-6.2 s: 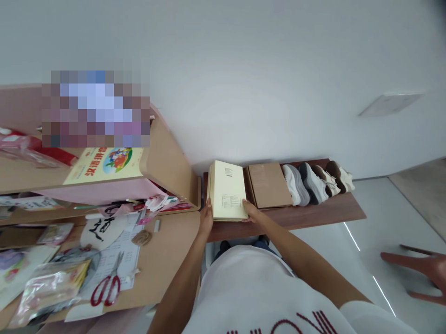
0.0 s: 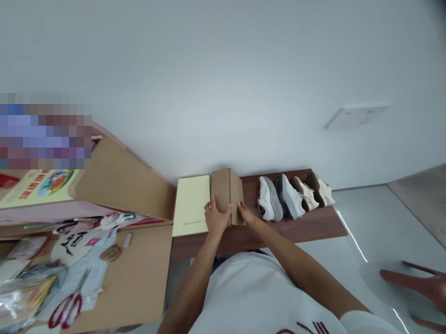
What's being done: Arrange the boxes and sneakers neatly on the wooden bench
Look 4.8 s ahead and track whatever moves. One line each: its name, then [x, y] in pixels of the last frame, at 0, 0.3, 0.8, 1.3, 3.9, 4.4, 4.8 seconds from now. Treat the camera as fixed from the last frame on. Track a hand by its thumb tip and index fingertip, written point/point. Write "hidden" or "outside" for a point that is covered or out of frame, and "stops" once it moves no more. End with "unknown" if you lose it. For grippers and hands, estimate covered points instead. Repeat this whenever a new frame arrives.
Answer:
brown cardboard shoe box: [226, 195] [226, 192] [236, 196] [242, 194] [232, 196] stops
white sneaker with grey sole: [289, 196] [289, 196] [289, 196] [289, 196] hidden [286, 194] [282, 189]
left hand: [228, 208]/[213, 198] [235, 207]/[213, 198] [221, 206]/[229, 209] [230, 206]/[232, 206] [270, 217]/[268, 212] [271, 215]/[267, 210] [277, 209]/[275, 206]

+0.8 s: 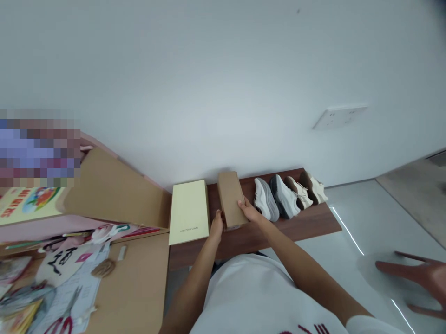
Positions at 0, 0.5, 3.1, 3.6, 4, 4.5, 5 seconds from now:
white sneaker with grey sole: [266, 199] [266, 199] [265, 198] [263, 197] [261, 193] [255, 191] [254, 191]
white sneaker with grey sole: [284, 196] [284, 196] hidden [282, 194] [278, 189] [273, 186] [271, 189]
left hand: [218, 210]/[226, 212] [227, 210]/[229, 209] [267, 217]/[264, 213] [267, 215]/[264, 211] [273, 209]/[271, 207] [268, 208]/[266, 207] [268, 210]/[264, 209]
right hand: [238, 201]/[237, 194] [254, 198]/[255, 192] unknown

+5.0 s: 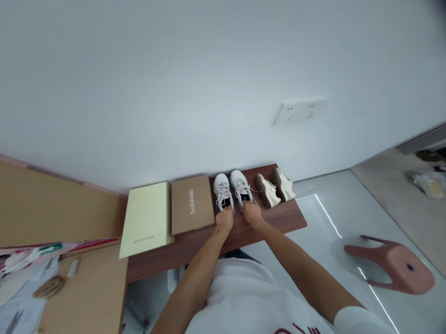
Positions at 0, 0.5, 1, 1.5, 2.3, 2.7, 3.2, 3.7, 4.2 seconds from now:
small cream shoe: [268, 190] [268, 190] [267, 186] [266, 185] [267, 180] [264, 182] stops
small cream shoe: [284, 185] [284, 185] [282, 183] [281, 184] [284, 176] [277, 179] stops
left hand: [233, 213]/[231, 211] [248, 210]/[247, 201] [280, 205]/[285, 199] [278, 201]/[278, 200] [273, 200]/[274, 194] [268, 200]/[270, 194] [266, 199]/[269, 195] [259, 216]/[258, 218] [238, 193]/[239, 190]
right hand: [244, 208]/[244, 207] [276, 201]/[276, 196] [288, 198]/[289, 190] [285, 198]/[285, 194] [286, 191]/[285, 184] [280, 193]/[278, 188] [281, 194]/[277, 189] [269, 197]/[266, 195] [252, 189]/[247, 187]

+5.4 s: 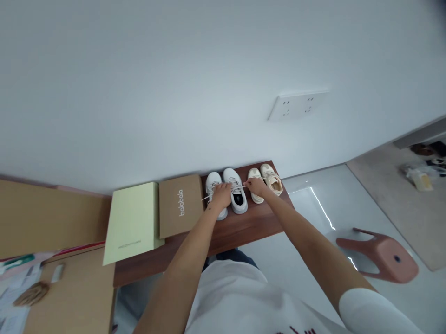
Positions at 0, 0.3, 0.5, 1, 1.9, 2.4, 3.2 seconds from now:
left hand: [228, 196]/[230, 188] [231, 191]/[232, 190] [227, 192]/[226, 194] [234, 183]/[235, 186] [232, 188]/[232, 190] [224, 190]/[223, 189] [232, 195]/[228, 185]
right hand: [244, 185]/[246, 188] [246, 193]/[248, 195] [241, 189]/[241, 193] [238, 183]/[235, 185] [242, 185]/[239, 186] [249, 190]/[247, 190] [244, 196]/[244, 192]

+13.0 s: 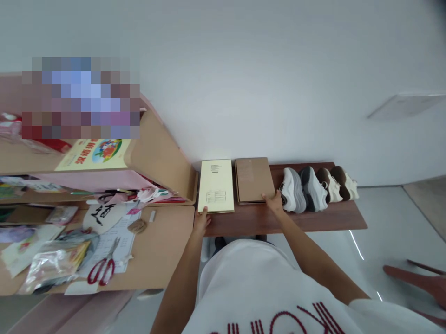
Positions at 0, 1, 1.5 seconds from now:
left hand: [207, 206]/[203, 206] [199, 211]/[196, 207] [195, 197]/[193, 193]
right hand: [264, 195]/[277, 189] [240, 224]/[238, 215] [232, 204]/[236, 190]

